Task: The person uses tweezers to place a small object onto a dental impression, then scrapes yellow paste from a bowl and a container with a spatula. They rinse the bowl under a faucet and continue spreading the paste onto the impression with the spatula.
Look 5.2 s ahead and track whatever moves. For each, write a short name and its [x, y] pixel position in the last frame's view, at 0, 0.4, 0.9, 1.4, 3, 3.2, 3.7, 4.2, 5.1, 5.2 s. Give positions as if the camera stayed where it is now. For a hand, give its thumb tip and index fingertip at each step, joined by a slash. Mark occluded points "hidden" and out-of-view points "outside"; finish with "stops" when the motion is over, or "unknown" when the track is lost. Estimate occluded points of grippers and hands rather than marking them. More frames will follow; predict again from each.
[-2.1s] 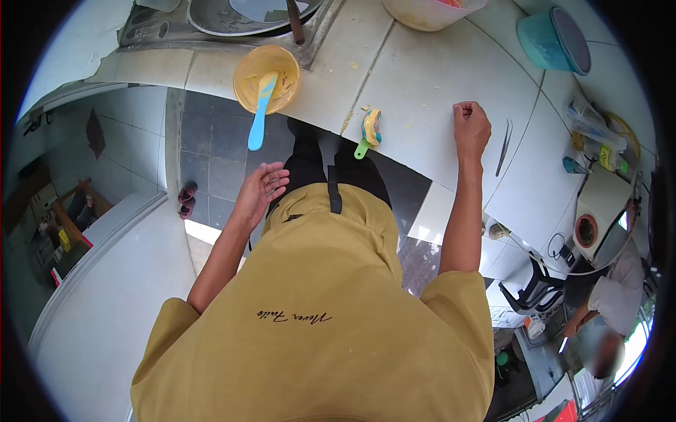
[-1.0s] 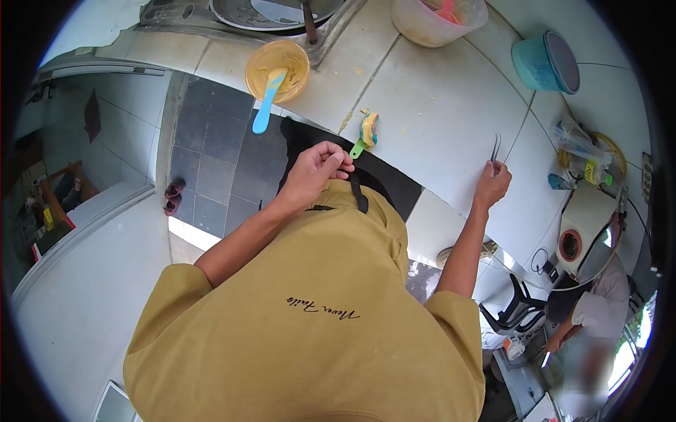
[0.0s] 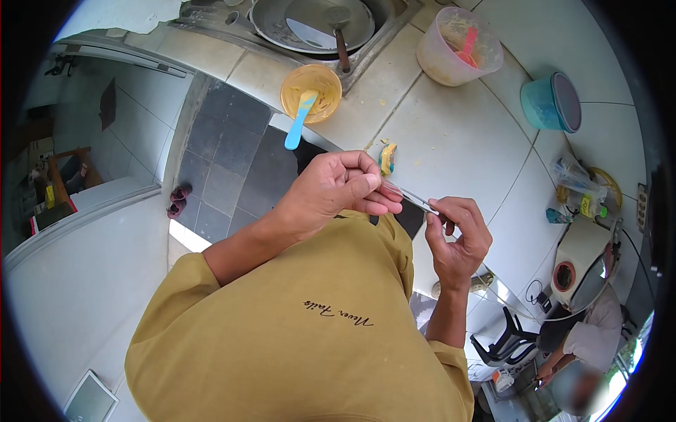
metal tweezers: [416, 200] [415, 204] [467, 200] [470, 202] [434, 217] [430, 215] [426, 211] [422, 213] stops
green dental impression tray: [387, 160] [387, 160] [387, 160] [386, 162] [342, 191] [340, 192] [341, 189] [338, 191] [331, 191] [332, 193]
left hand: [380, 169]/[379, 178] [381, 177]/[381, 185] [350, 170]/[346, 165] [378, 173]/[379, 181] [306, 165]/[309, 179] [305, 166]/[308, 180] [307, 163]/[310, 178] [305, 166]/[308, 180] stops
right hand: [430, 211]/[435, 198] [432, 214]/[434, 204] [471, 210]/[474, 203] [475, 212]/[477, 205] [468, 234]/[470, 219] [473, 235]/[465, 217] [463, 229]/[461, 211] [460, 231]/[458, 214] stops

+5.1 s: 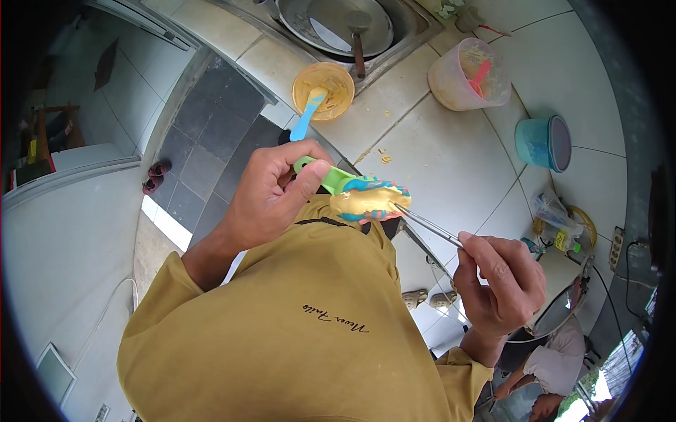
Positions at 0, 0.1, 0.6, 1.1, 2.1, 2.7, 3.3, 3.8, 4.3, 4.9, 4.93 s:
metal tweezers: [432, 227] [432, 226] [433, 230] [431, 225] [428, 224] [427, 222] [430, 222] [454, 217] [455, 201] [465, 210] [466, 210]
green dental impression tray: [360, 194] [361, 196] [361, 199] [361, 193] [356, 193] [355, 191] [358, 187] [362, 182] [362, 167] [384, 183] [384, 182]
left hand: [326, 163]/[324, 182] [325, 163]/[324, 181] [325, 164]/[328, 182] [328, 160]/[328, 181] [324, 163]/[322, 180] [323, 162]/[321, 178] [328, 161]/[326, 173] [329, 153]/[332, 169] [346, 170]/[348, 175] [369, 185]/[369, 190] [370, 185]/[369, 189]
right hand: [463, 246]/[468, 230] [462, 244]/[468, 231] [465, 249]/[471, 232] [469, 245]/[468, 229] [460, 245]/[463, 223] [460, 240]/[463, 221] [460, 237]/[463, 217] [480, 235]/[492, 215] [456, 209]/[460, 202] [463, 218]/[469, 212] [463, 218]/[469, 212]

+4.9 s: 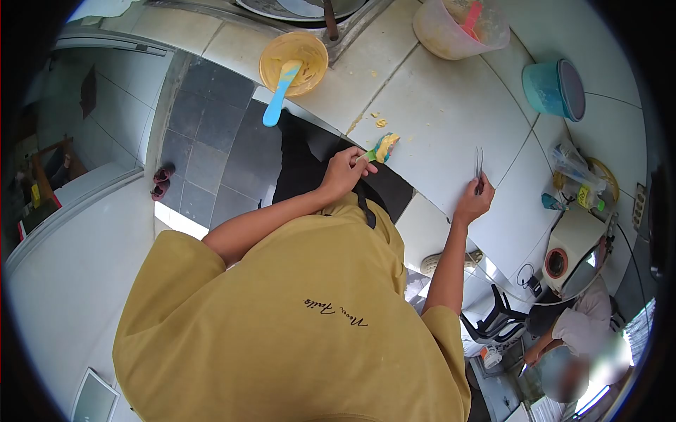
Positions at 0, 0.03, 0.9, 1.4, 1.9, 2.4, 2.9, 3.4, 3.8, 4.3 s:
orange mixing bowl: [294, 63] [294, 63] [292, 63] [267, 79] [273, 59] [304, 54] [335, 60] [312, 29] [279, 20] [275, 19]
blue plastic spatula: [280, 93] [280, 93] [280, 89] [309, 96] [279, 98] [326, 92] [370, 136] [374, 176] [380, 169] [381, 164]
left hand: [367, 154]/[368, 159] [367, 154]/[368, 158] [259, 59]/[306, 75] [261, 51]/[295, 66] [276, 32]/[305, 36] [287, 25]/[325, 26] [323, 11]/[367, 24] outside/[345, 10] outside/[314, 3] outside/[308, 2]
right hand: [477, 177]/[483, 170] [476, 177]/[483, 170] [262, 97]/[287, 97] [310, 124]/[312, 94] [274, 124]/[281, 96] [313, 141]/[329, 111] [374, 171]/[386, 150] [359, 186]/[368, 181] [364, 179]/[378, 173] [364, 173]/[379, 169]

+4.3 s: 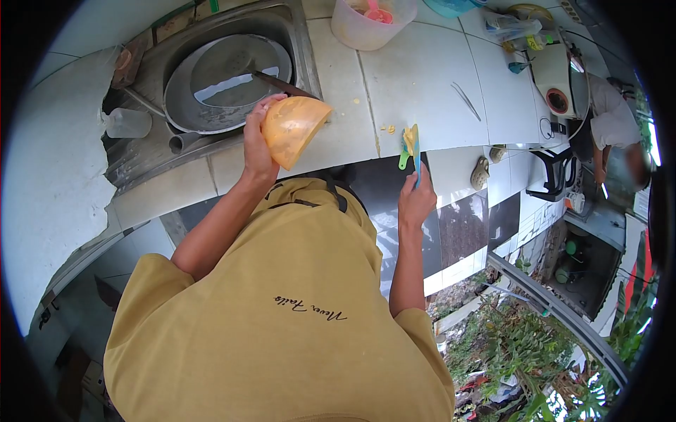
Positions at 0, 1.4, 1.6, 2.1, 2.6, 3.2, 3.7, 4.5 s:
orange mixing bowl: [295, 129] [325, 139] [314, 145] [317, 147] [316, 147] [327, 147] [335, 129] [288, 132]
blue plastic spatula: [417, 156] [344, 171] [335, 175] [337, 175] [337, 174] [346, 168] [365, 146] [398, 150]
left hand: [261, 106]/[282, 93] [306, 123]/[333, 119] [291, 129]/[319, 123] [297, 131]/[325, 126] [295, 131]/[323, 125] [299, 130]/[323, 120] [306, 117]/[328, 104] [253, 120]/[276, 107]
right hand: [416, 172]/[421, 161] [414, 161]/[410, 164] [405, 153]/[398, 155] [411, 157]/[404, 158] [410, 156]/[403, 156] [428, 170]/[424, 170] [387, 169]/[383, 149] [405, 159]/[405, 146]

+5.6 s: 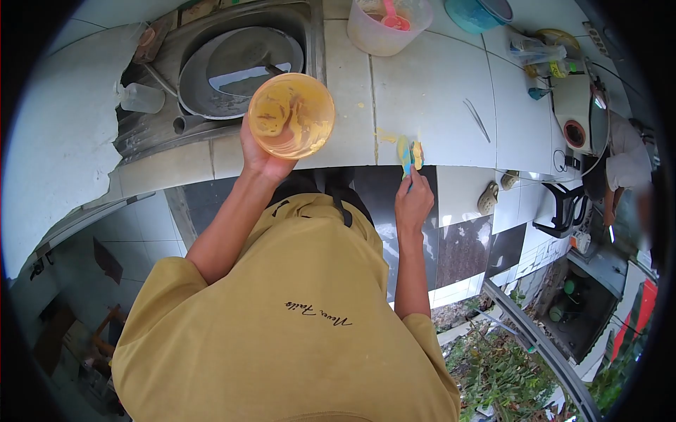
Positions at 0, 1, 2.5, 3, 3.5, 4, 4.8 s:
orange mixing bowl: [292, 115] [303, 75] [355, 60] [357, 40] [336, 64] [376, 104] [400, 102]
blue plastic spatula: [407, 162] [340, 116] [335, 119] [384, 113] [368, 168] [400, 166] [430, 208]
left hand: [257, 98]/[284, 86] [265, 68]/[305, 52] [303, 16]/[366, 5] [302, 15]/[350, 0] [301, 44]/[341, 33] [338, 59]/[375, 55] [344, 51]/[391, 43]
right hand: [409, 175]/[413, 163] [365, 141]/[358, 118] [351, 134]/[330, 129] [395, 151]/[400, 122] [386, 188]/[386, 174] [418, 181]/[417, 165] [428, 225]/[437, 207]

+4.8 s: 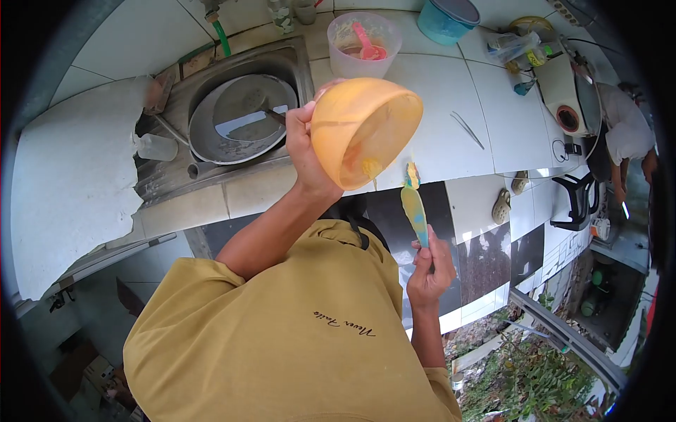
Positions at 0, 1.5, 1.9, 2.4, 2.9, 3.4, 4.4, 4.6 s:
green dental impression tray: [412, 177] [412, 177] [413, 179] [412, 178] [380, 145] [281, 136] [232, 137] [232, 135]
orange mixing bowl: [364, 130] [402, 123] stops
blue plastic spatula: [418, 220] [483, 206] [482, 201] [481, 196] [481, 135] [391, 107] [358, 106] [368, 103]
left hand: [310, 97]/[350, 79] [376, 142]/[392, 151] [404, 197]/[403, 199] [401, 191]/[402, 193] [342, 132]/[351, 150] [262, 119]/[277, 139] [228, 119]/[241, 142] [222, 118]/[241, 139]
right hand: [420, 237]/[424, 218] [487, 222]/[486, 208] [487, 217]/[484, 203] [487, 211]/[484, 197] [490, 160]/[490, 138] [437, 125]/[418, 93] [406, 117]/[377, 95] [406, 116]/[385, 89]

